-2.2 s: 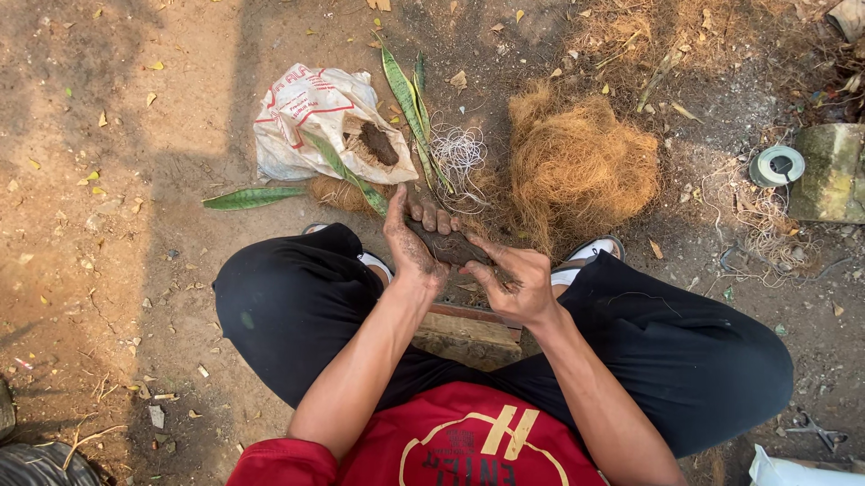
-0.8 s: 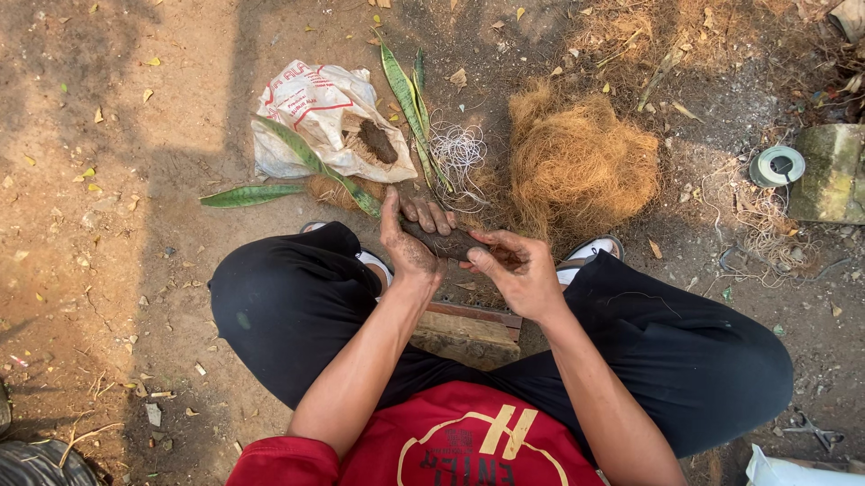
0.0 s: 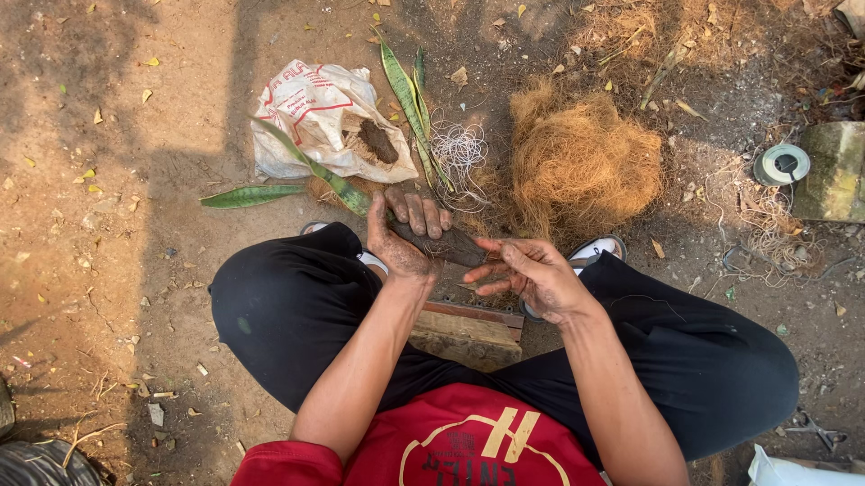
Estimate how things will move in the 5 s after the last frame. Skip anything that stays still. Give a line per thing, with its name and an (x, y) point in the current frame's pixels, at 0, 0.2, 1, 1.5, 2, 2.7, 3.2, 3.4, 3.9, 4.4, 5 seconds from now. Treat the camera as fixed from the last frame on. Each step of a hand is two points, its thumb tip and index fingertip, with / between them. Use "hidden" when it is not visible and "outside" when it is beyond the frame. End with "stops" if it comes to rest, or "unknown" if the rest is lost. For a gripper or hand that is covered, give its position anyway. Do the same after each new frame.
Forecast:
snake plant leaf with soil-packed base: (376, 211) (381, 209) (389, 209) (396, 206) (397, 211) (440, 209) (448, 197) (435, 197) (439, 199) (445, 206) (441, 227)
left hand: (374, 192)/(399, 217) (382, 193)/(408, 219) (401, 195)/(419, 216) (403, 197)/(421, 220) (411, 202)/(425, 222) (460, 206)/(464, 236) (485, 208)/(478, 203) (454, 189)/(460, 212) (467, 198)/(464, 208) (478, 207)/(487, 203) (475, 209)/(472, 233)
right hand: (507, 250)/(481, 243) (496, 261)/(483, 248) (485, 267)/(481, 250) (491, 266)/(483, 253) (481, 277)/(477, 231) (457, 320)/(457, 283) (459, 278)/(491, 248) (493, 247)/(501, 241) (512, 229)/(509, 229) (490, 252)/(493, 211) (455, 301)/(463, 252)

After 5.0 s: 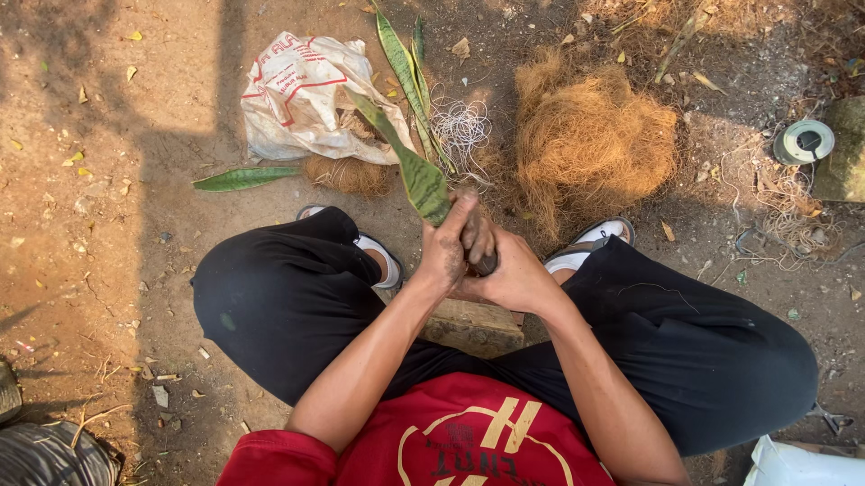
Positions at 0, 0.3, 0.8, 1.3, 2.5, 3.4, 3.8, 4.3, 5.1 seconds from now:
snake plant leaf with soil-packed base: (438, 213) (449, 211) (476, 190) (507, 195) (580, 199) (552, 211) (585, 211) (552, 211) (568, 206)
left hand: (473, 195)/(470, 219) (485, 194)/(487, 203) (466, 199)/(488, 171) (454, 180)/(484, 184) (516, 216)/(503, 200) (531, 288)/(518, 281) (534, 320)/(517, 266) (521, 283)/(511, 266) (518, 289)/(500, 227)
right hand: (453, 290)/(461, 239) (465, 279)/(479, 270) (467, 256)/(470, 246) (481, 246)/(484, 224) (575, 187)/(548, 213) (522, 206)/(490, 224) (563, 193)/(555, 241) (518, 209)/(511, 220) (566, 187)/(546, 206)

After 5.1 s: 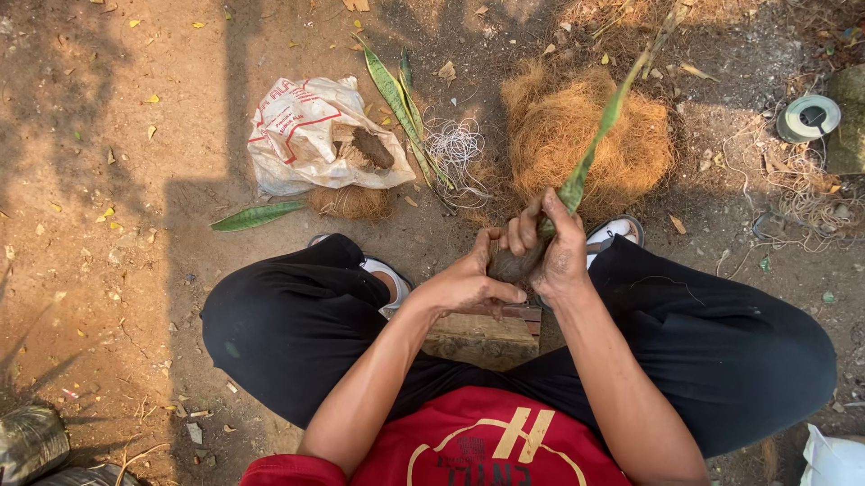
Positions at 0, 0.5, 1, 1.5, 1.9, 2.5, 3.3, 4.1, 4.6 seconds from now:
snake plant leaf with soil-packed base: (560, 209) (555, 212) (560, 205) (555, 215) (587, 211) (577, 230) (532, 197) (507, 203) (495, 204)
left hand: (517, 295)/(501, 235) (526, 306)/(512, 239) (527, 301)/(512, 246) (530, 310)/(521, 283) (535, 299)/(505, 232) (456, 230)/(490, 220) (513, 270)/(495, 237) (521, 261)/(500, 215) (506, 232)/(504, 231)
right hand: (551, 192)/(534, 211) (532, 198)/(524, 223) (543, 190)/(526, 214) (527, 195)/(517, 221) (567, 186)/(550, 206) (560, 202)/(545, 223) (515, 199)/(505, 194) (495, 225)/(494, 205) (511, 205)/(508, 196)

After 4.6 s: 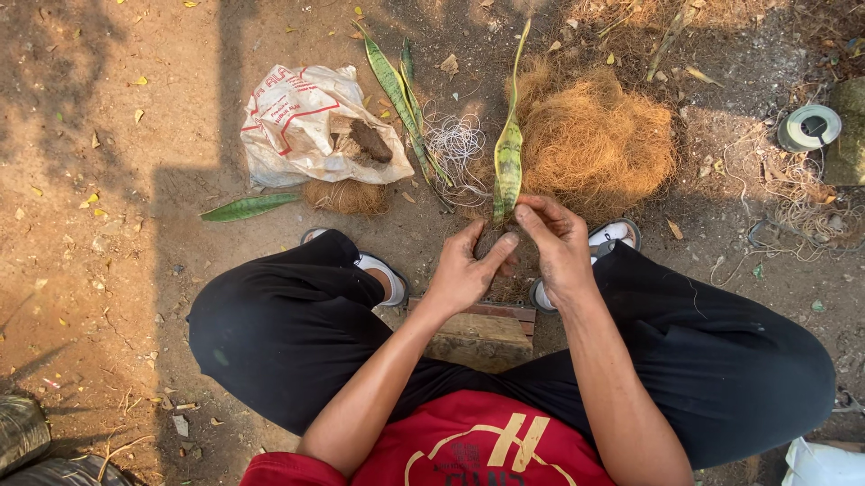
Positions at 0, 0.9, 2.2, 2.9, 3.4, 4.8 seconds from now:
snake plant leaf with soil-packed base: (503, 209) (466, 219) (418, 205) (469, 201) (488, 207) (484, 210)
left hand: (514, 239)/(511, 236) (490, 220)/(489, 240) (434, 189)/(442, 220) (492, 215)/(501, 199) (509, 231)/(497, 223) (444, 213)/(488, 227)
right hand: (520, 210)/(516, 200) (529, 205)/(520, 200) (468, 279)/(465, 240) (485, 248)/(505, 216) (488, 250)/(502, 226) (481, 246)/(476, 253)

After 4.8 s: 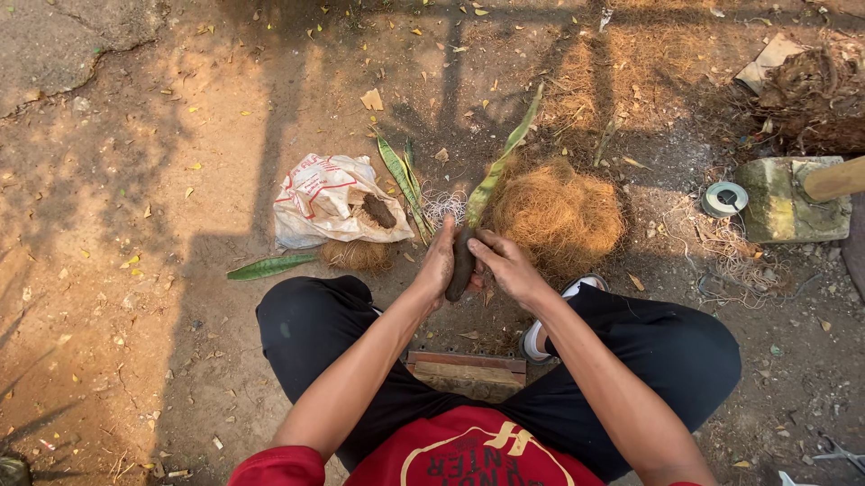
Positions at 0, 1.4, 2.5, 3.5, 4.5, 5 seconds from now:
snake plant leaf with soil-packed base: (472, 219) (469, 207) (468, 210) (468, 213) (457, 203) (467, 211)
left hand: (444, 213)/(475, 236) (457, 219)/(474, 229) (454, 217)/(476, 232) (449, 213)/(479, 234) (450, 210)/(472, 228) (470, 221)/(464, 218)
right hand: (471, 245)/(467, 257) (469, 247)/(472, 239) (472, 238)/(468, 236) (475, 238)/(472, 234) (493, 221)/(487, 217) (496, 218)/(477, 214)

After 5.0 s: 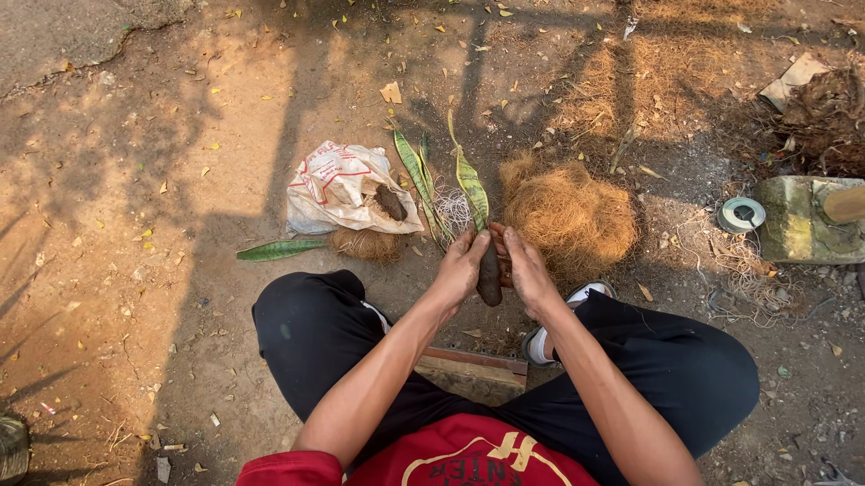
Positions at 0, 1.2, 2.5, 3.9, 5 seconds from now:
snake plant leaf with soil-packed base: (481, 223) (462, 223) (463, 221) (446, 218) (436, 206)
left hand: (484, 233)/(477, 230) (485, 232)/(498, 232) (463, 228)/(490, 238) (460, 227)/(473, 226) (473, 229)/(473, 220)
right hand: (511, 232)/(492, 226) (464, 284)/(467, 268) (479, 295)/(480, 287) (485, 260)/(480, 265) (477, 258)/(484, 254)

